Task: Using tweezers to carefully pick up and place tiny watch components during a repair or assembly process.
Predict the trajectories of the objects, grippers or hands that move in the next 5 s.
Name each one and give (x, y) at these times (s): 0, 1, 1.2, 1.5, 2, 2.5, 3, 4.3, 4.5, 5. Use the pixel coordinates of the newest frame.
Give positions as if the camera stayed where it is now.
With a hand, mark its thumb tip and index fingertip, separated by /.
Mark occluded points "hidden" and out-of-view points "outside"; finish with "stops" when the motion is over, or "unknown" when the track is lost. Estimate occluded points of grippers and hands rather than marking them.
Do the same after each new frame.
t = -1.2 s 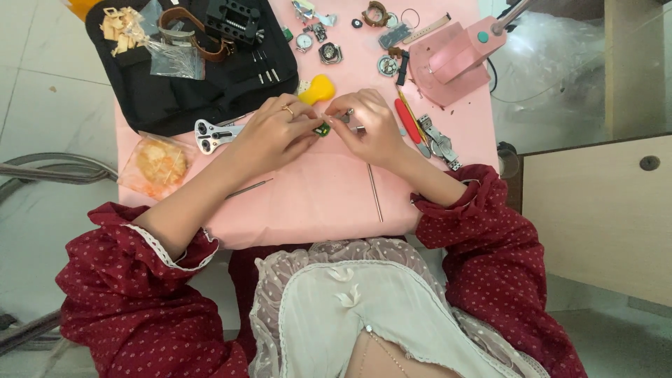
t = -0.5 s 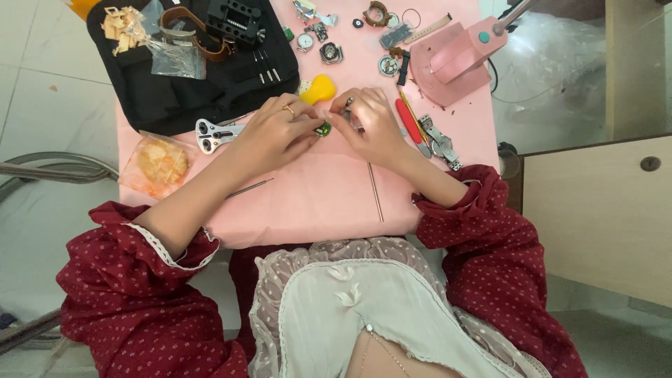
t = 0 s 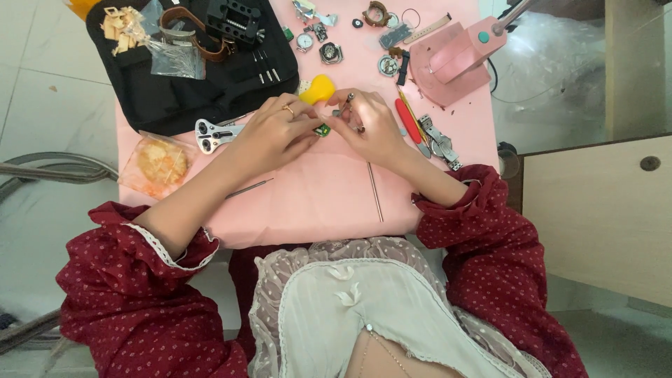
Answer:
right hand: (324, 118)/(331, 104) (327, 118)/(339, 120) (326, 117)/(341, 122) (326, 116)/(337, 119) (326, 116)/(341, 120) (325, 117)/(330, 115) (325, 119)/(331, 116) (329, 119)/(341, 122) (329, 119)/(340, 121) (324, 116)/(332, 114)

